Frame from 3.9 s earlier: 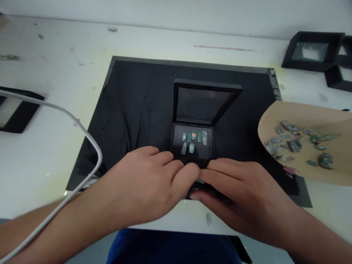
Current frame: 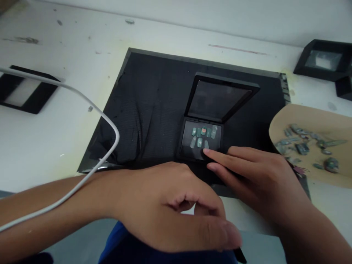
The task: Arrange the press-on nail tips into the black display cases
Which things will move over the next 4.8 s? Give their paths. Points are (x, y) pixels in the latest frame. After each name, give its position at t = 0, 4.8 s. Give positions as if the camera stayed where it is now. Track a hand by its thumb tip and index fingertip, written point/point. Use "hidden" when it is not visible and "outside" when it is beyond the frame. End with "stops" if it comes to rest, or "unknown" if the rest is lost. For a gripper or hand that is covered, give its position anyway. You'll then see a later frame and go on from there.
left hand: (252, 262)/(219, 256) (230, 218)/(216, 197)

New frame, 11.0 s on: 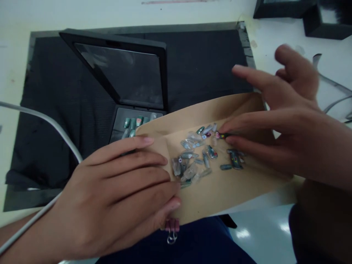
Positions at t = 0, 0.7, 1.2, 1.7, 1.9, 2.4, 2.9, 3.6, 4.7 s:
brown paper tray: (216, 156) (216, 161) (217, 163) (216, 163) (217, 163) (218, 164) (217, 163) (216, 162) (216, 165)
dark green decorated nail tip: (223, 136) (233, 146) (241, 154) (238, 149) (238, 148) (239, 155) (233, 147) hidden hidden
right hand: (234, 135)/(227, 134) (233, 144)/(235, 141) (236, 147)/(238, 144) (234, 146)/(232, 140) (237, 143)/(234, 143) (240, 142)/(235, 145) (232, 140)/(231, 137) (235, 145)/(239, 137) (245, 151)/(239, 143)

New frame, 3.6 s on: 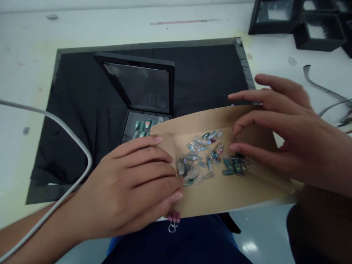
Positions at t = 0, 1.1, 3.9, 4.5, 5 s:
brown paper tray: (217, 161) (217, 163) (221, 118) stops
left hand: (175, 189)/(184, 185) (177, 193)/(183, 187) (77, 150)/(101, 155) (76, 92)/(55, 53) unknown
right hand: (234, 145)/(238, 138) (244, 151)/(239, 143) unknown

